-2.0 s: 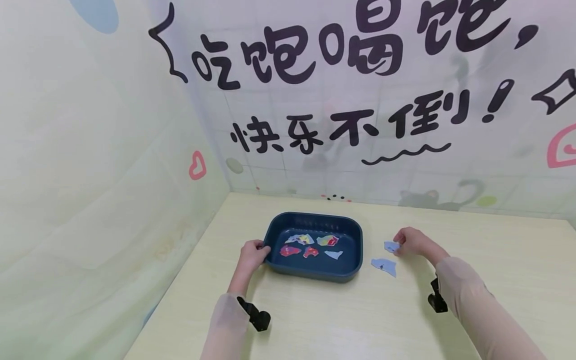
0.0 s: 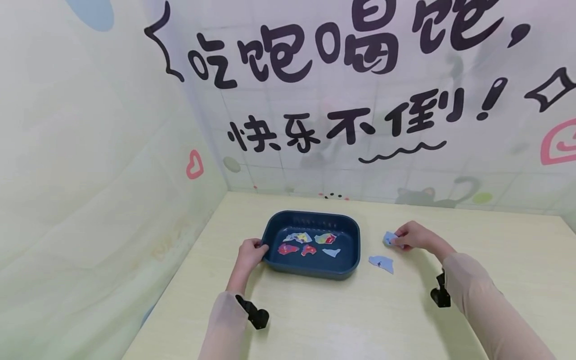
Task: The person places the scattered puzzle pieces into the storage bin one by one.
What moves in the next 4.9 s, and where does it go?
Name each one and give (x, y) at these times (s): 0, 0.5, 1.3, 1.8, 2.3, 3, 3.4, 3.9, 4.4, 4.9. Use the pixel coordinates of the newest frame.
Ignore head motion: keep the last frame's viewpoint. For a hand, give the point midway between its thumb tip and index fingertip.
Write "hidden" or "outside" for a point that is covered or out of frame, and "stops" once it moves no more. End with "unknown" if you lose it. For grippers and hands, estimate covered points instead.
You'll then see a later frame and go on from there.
small light blue puzzle piece: (390, 239) (388, 236) (382, 226) (374, 221) (369, 220) (350, 225) (340, 232) (324, 246) (316, 258) (306, 263)
right hand: (382, 243) (380, 241) (372, 230) (366, 226) (361, 224) (341, 225) (332, 231) (319, 244) (310, 253) (298, 259)

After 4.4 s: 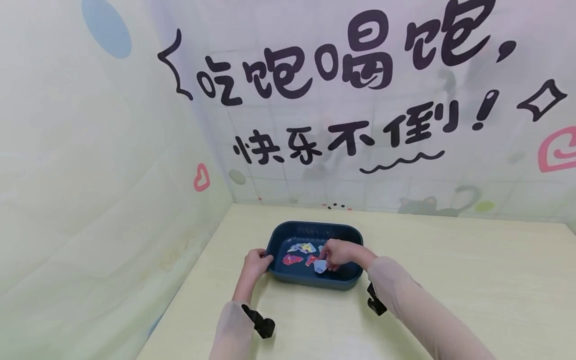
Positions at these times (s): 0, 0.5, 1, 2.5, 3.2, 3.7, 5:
small light blue puzzle piece: (320, 266) (310, 272) (306, 273) (294, 270) stops
right hand: (314, 261) (302, 267) (299, 268) (288, 266) (300, 259) (314, 253) (367, 253)

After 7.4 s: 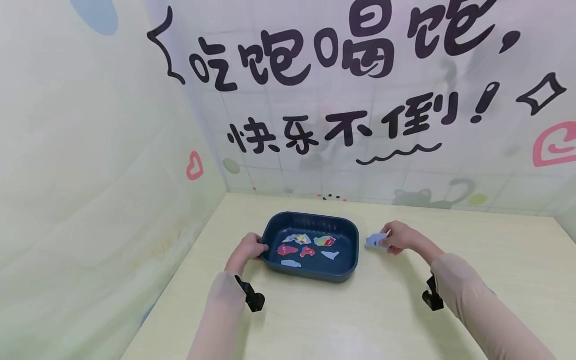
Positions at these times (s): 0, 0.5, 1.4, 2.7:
larger light blue puzzle piece with dark mark: (376, 240) (365, 222) (339, 226) (321, 256)
right hand: (370, 241) (360, 222) (334, 225) (312, 253)

